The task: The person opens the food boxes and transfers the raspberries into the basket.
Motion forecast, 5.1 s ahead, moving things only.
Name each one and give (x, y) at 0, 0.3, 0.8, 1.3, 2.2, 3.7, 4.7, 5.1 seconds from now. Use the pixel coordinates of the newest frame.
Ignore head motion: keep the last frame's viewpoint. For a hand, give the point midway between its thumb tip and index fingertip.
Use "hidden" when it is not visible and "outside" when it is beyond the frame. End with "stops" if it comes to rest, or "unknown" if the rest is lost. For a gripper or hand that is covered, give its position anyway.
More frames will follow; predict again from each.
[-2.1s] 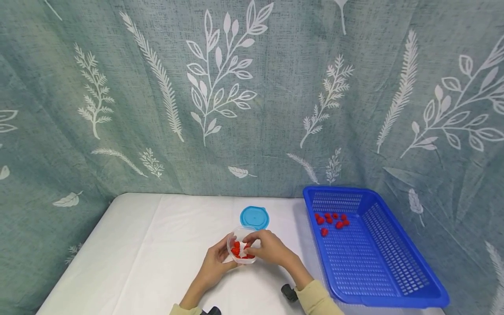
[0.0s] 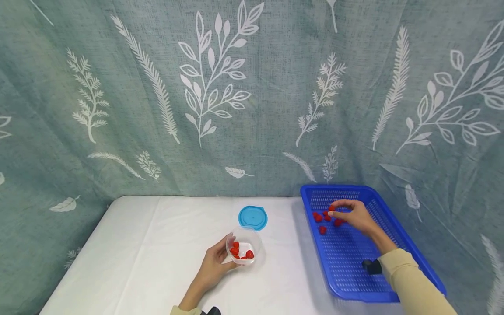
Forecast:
red raspberry: (332, 209) (333, 222) (331, 224) (324, 226) stops
right hand: (333, 208) (335, 221) (333, 224) (326, 209) (266, 216) (253, 249) (253, 250) (250, 245)

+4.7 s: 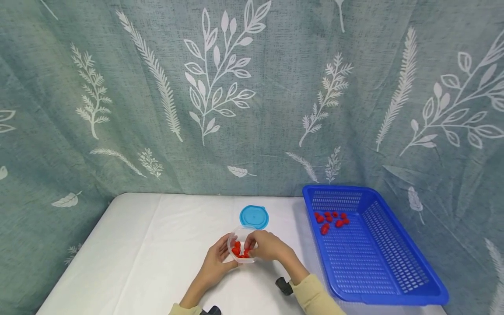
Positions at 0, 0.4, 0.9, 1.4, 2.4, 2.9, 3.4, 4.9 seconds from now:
red raspberry: (247, 253) (246, 248) (248, 243) (250, 242) (309, 209) (329, 202) (333, 222) (332, 231)
right hand: (254, 250) (251, 245) (253, 240) (254, 239) (311, 209) (329, 203) (334, 221) (320, 203)

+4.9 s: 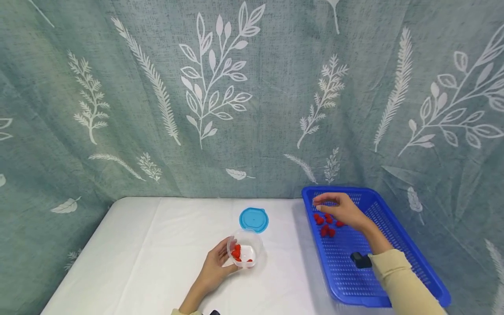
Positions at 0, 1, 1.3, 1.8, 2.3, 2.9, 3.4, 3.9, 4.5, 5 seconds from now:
red raspberry: (250, 261) (250, 261) (250, 261) (250, 261) hidden hidden (248, 259) (244, 258) (247, 249) (265, 235)
right hand: (319, 204) (257, 242) (252, 247) (251, 254) (251, 256) (251, 257) (252, 257) (250, 253) (252, 244) (269, 230)

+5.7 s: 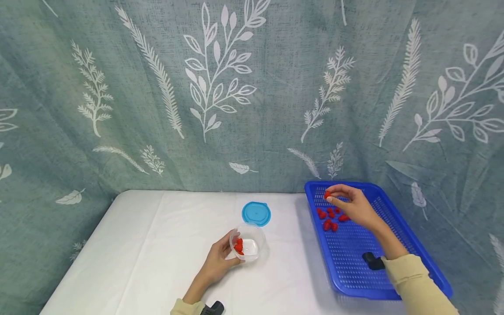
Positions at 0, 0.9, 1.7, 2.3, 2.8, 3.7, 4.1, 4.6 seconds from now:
red raspberry: (328, 195) (345, 224) stops
right hand: (330, 195) (346, 224) (345, 208) (287, 229) (254, 244) (249, 246) stops

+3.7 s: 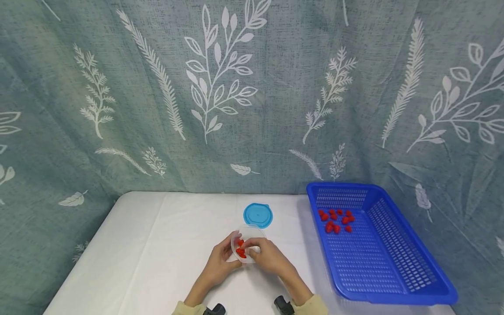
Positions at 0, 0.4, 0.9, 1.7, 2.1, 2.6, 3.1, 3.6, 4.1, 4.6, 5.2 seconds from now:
red raspberry: (240, 251) (242, 251) (242, 253) (243, 250) (248, 246) (255, 245) (279, 231) (322, 196) (347, 190) (356, 206) (357, 212)
right hand: (250, 247) (250, 246) (250, 248) (250, 246) (253, 244) (259, 242) (282, 228) (324, 195) (348, 188) (357, 205) (359, 211)

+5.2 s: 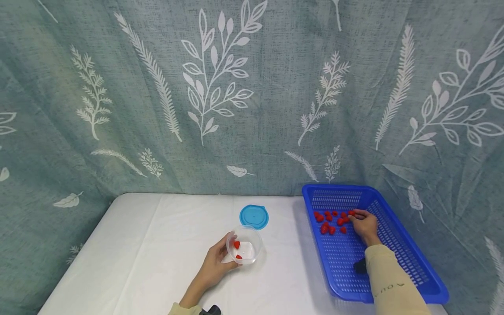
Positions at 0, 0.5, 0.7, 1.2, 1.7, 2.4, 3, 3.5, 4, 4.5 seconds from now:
red raspberry: (239, 256) (239, 256) (239, 256) (239, 256) (239, 256) (239, 256) (239, 256) (239, 255) (239, 255) (246, 249)
right hand: (354, 213) (352, 197) (348, 183) (305, 177) (264, 221) (246, 247) (246, 251) (245, 252) (244, 252) (251, 246)

